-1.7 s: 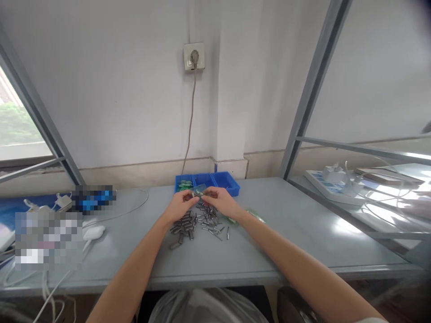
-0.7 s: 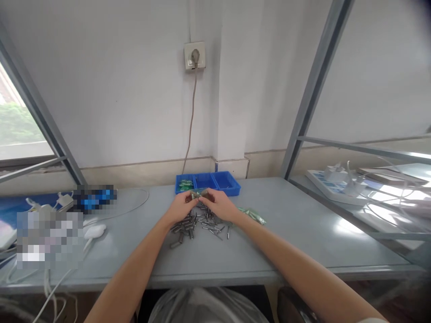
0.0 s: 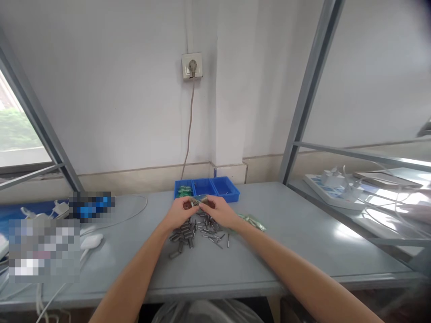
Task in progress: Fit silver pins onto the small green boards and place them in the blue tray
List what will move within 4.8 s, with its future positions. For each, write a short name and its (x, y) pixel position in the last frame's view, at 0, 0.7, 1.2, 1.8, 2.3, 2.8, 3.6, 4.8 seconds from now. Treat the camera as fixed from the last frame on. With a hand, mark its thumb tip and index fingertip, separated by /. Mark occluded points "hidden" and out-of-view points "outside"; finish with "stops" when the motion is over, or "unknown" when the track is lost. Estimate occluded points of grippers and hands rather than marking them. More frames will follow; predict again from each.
small green board: (197, 201) (196, 199) (184, 189) stops
small green board: (231, 226) (231, 226) (231, 226) (231, 223) (229, 217) (211, 200) (198, 196) (199, 197)
left hand: (200, 207)/(198, 207) (197, 203)/(195, 205) (177, 192)/(179, 184) (189, 199)/(188, 197) (185, 197)/(186, 196) (199, 202)/(198, 197) (192, 195)/(191, 205) (197, 203)/(190, 210)
right hand: (200, 204)/(205, 210) (201, 204)/(201, 207) (209, 197)/(208, 200) (229, 226)/(224, 215) (229, 217)/(225, 213) (213, 194)/(209, 193) (201, 201)/(201, 204) (199, 204)/(205, 207)

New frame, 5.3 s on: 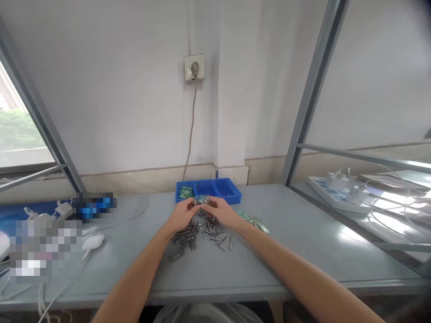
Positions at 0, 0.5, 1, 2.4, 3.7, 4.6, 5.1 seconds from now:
small green board: (201, 201) (202, 202) (201, 201) (187, 192) (187, 192) (187, 192) hidden
small green board: (245, 216) (245, 216) (245, 216) (246, 220) (202, 203) (202, 200) (190, 195)
left hand: (200, 206)/(194, 211) (200, 206)/(194, 211) (200, 205)/(196, 211) (187, 200)/(186, 195) (203, 208)/(197, 213) (191, 205)/(197, 199) (180, 197)/(186, 193)
right hand: (201, 205)/(206, 209) (201, 206)/(206, 210) (201, 206)/(205, 209) (237, 218)/(234, 210) (206, 203)/(204, 197) (211, 201)/(202, 196) (214, 205)/(210, 200)

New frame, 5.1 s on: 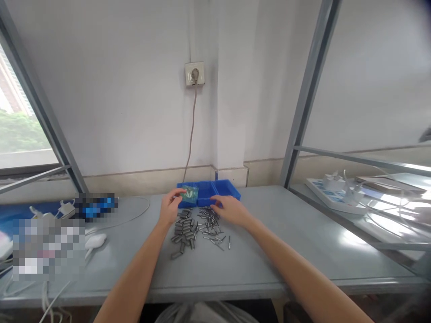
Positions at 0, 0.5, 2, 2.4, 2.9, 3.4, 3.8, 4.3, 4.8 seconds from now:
small green board: (258, 229) (258, 229) (258, 229) (254, 222) (202, 199) (197, 200) stops
left hand: (181, 198)/(186, 194) (183, 200)/(188, 190) (192, 203)/(190, 196) (193, 202)/(190, 195) (198, 204)/(198, 200) (196, 201)/(193, 204) (198, 204)/(198, 206) (198, 204)/(198, 203) (196, 202)/(197, 200)
right hand: (214, 206)/(210, 200) (212, 209)/(207, 206) (242, 223)/(238, 207) (254, 229)/(247, 218) (199, 195)/(203, 199) (199, 202)/(199, 203) (200, 201)/(200, 203) (199, 204)/(198, 203) (205, 206)/(196, 200)

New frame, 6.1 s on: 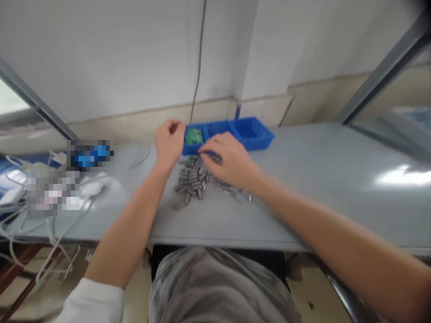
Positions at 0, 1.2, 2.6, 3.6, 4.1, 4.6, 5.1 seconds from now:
silver pin: hidden hidden (213, 158) (213, 136) (246, 132) hidden hidden
left hand: (185, 125)/(188, 131) (205, 157)/(208, 158) (199, 141)/(196, 157) (196, 134)/(199, 153) (198, 140)/(199, 152) (201, 156)/(201, 159) (203, 167)/(204, 167)
right hand: (203, 159)/(197, 159) (209, 178)/(210, 177) (208, 163)/(205, 163) (221, 131)/(222, 142) (251, 124)/(258, 133) (217, 166)/(214, 166) (209, 168)/(210, 170)

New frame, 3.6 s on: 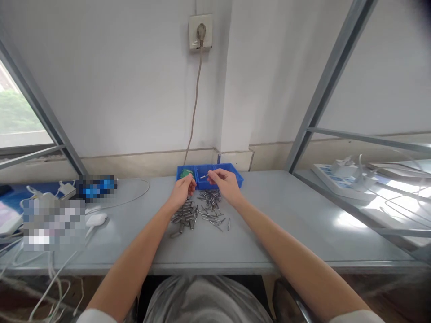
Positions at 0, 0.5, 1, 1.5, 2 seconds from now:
silver pin: (204, 177) (228, 173) hidden hidden hidden
left hand: (193, 175)/(194, 187) (194, 178)/(194, 187) (196, 190)/(195, 192) (197, 198)/(198, 199) (199, 192)/(199, 193)
right hand: (209, 174)/(211, 181) (230, 168)/(235, 175) (208, 198)/(206, 198) (202, 199)/(203, 201) (202, 189)/(199, 191)

